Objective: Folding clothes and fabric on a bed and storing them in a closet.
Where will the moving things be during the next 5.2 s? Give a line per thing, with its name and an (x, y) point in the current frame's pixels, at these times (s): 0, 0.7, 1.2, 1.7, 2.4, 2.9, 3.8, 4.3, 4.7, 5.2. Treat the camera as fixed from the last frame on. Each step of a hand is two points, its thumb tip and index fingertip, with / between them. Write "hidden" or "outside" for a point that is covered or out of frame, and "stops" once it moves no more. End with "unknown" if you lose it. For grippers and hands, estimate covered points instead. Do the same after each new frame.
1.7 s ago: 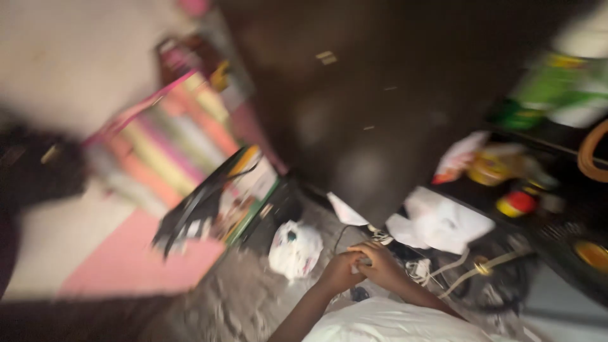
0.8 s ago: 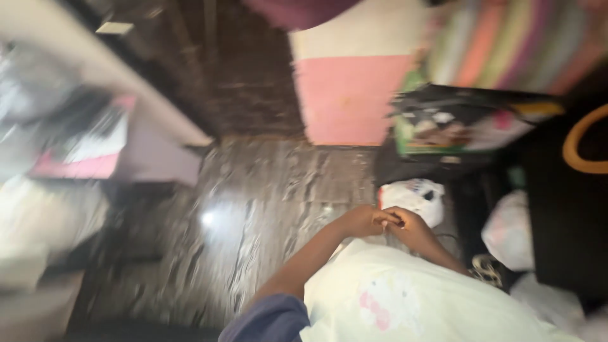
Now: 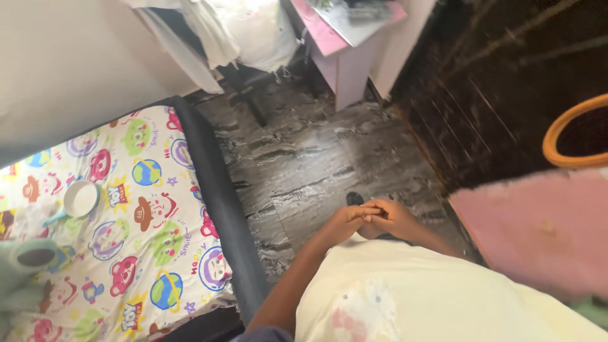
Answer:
white towel with red logo: hidden outside outside outside outside (150, 3) (160, 12) (152, 2) (159, 8) (152, 26)
cream cloth: (211, 33) (211, 33) (211, 33) (211, 33) (211, 33) (211, 33) (211, 33) (182, 21) (159, 11) outside
left hand: (365, 219)/(378, 211) (311, 140)/(316, 132) (264, 67)/(271, 63) (226, 20)/(227, 10) (149, 1)/(135, 5) (150, 10)/(139, 15) (147, 29)/(134, 29) (135, 8)/(130, 13) (156, 18)/(125, 6) (153, 24)/(130, 18)
right hand: (367, 218)/(362, 208) (313, 135)/(309, 141) (270, 67)/(268, 70) (239, 24)/(238, 21) (177, 9)/outside outside outside (191, 2)/outside outside/(202, 2) outside

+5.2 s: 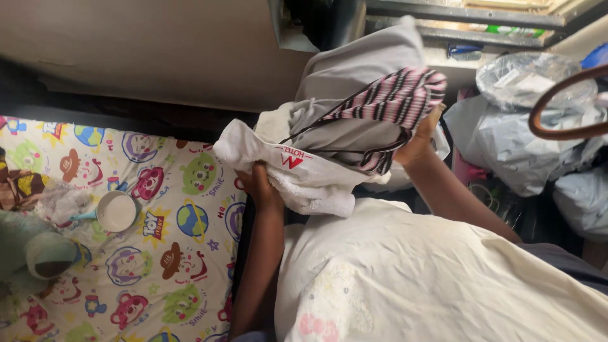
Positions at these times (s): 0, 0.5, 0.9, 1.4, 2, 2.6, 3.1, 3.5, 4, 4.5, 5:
white towel with red logo: (285, 169) (279, 173) (323, 186) (331, 186) (326, 179) (416, 142) (416, 148) (385, 216) stops
pink and black striped garment: (394, 105) (450, 193) (482, 205) (535, 170) (482, 230) (474, 210) (492, 213) (463, 238) (458, 237) (484, 215) (406, 176)
light gray drawstring pants: (356, 76) (454, 134) (465, 160) (517, 132) (484, 202) (479, 168) (508, 168) (503, 203) (489, 254) (436, 274) (401, 274)
cream cloth: (275, 123) (291, 126) (339, 159) (362, 185) (368, 140) (377, 71) (374, 64) stops
left hand: (287, 167)/(265, 146) (327, 193)/(323, 162) (333, 214)/(345, 182) (323, 190)/(333, 168) (321, 171)/(304, 152) (424, 144)/(427, 104) (424, 176)/(429, 133) (440, 257)/(486, 178) (395, 248)/(412, 209) (358, 249)/(370, 224) (351, 262)/(364, 229)
right hand: (426, 111)/(386, 88) (471, 156)/(438, 126) (493, 189)/(468, 163) (495, 214)/(472, 187) (465, 226)/(452, 200) (467, 239)/(457, 212) (453, 239)/(448, 216) (433, 232)/(431, 210) (460, 226)/(464, 208) (490, 204)/(472, 193) (405, 152)/(413, 135)

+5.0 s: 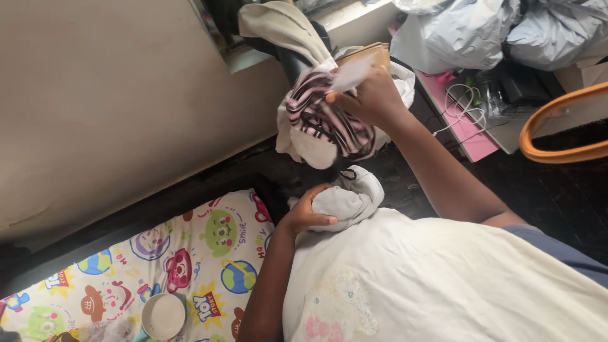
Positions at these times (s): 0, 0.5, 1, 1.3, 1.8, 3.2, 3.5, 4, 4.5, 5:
pink and black striped garment: (328, 112) (326, 128) stops
light gray drawstring pants: (347, 199) (337, 198) (353, 200) (367, 223) (343, 266) (296, 315) (289, 311) (255, 305) (292, 307) (300, 322)
left hand: (332, 222)/(335, 188) (314, 191)/(333, 195) (346, 211)/(343, 199) (341, 245)/(322, 253) (326, 315)/(314, 293) outside outside (269, 334)/(255, 320) (297, 336)/(250, 323) outside/(281, 326)
right hand: (335, 98)/(338, 81) (413, 114)/(413, 125) (373, 175)/(359, 166) (416, 192)/(368, 177) (388, 244)/(358, 235) (327, 275)/(318, 265) (325, 272)/(313, 256) (288, 315)/(275, 277) (311, 294)/(289, 268) (317, 319)/(271, 269)

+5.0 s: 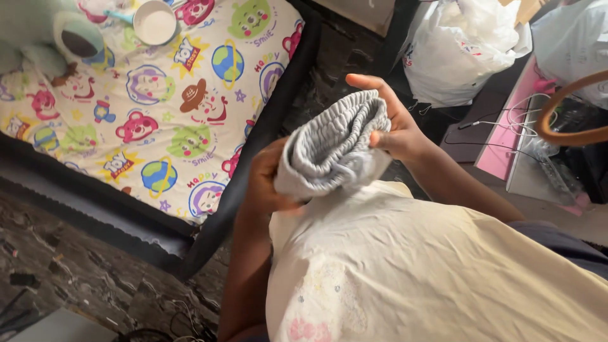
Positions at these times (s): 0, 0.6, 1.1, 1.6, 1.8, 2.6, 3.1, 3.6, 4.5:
light gray drawstring pants: (334, 144) (328, 172) (305, 165) (338, 155) (319, 163) (309, 147) (315, 152) (328, 137) (335, 156)
left hand: (292, 159)/(298, 146) (298, 192)/(325, 170) (285, 184)/(285, 168) (287, 182)/(316, 178) (285, 172)/(308, 172) (311, 172)/(308, 170) (319, 148)/(299, 147) (297, 159)/(285, 140) (287, 170)/(306, 149)
right hand: (372, 141)/(352, 77) (347, 163)/(324, 123) (341, 176)/(327, 162) (332, 110)/(324, 87) (336, 182)/(313, 143) (324, 188)/(326, 141) (323, 165)/(322, 137) (349, 134)/(342, 117) (376, 130)/(363, 110)

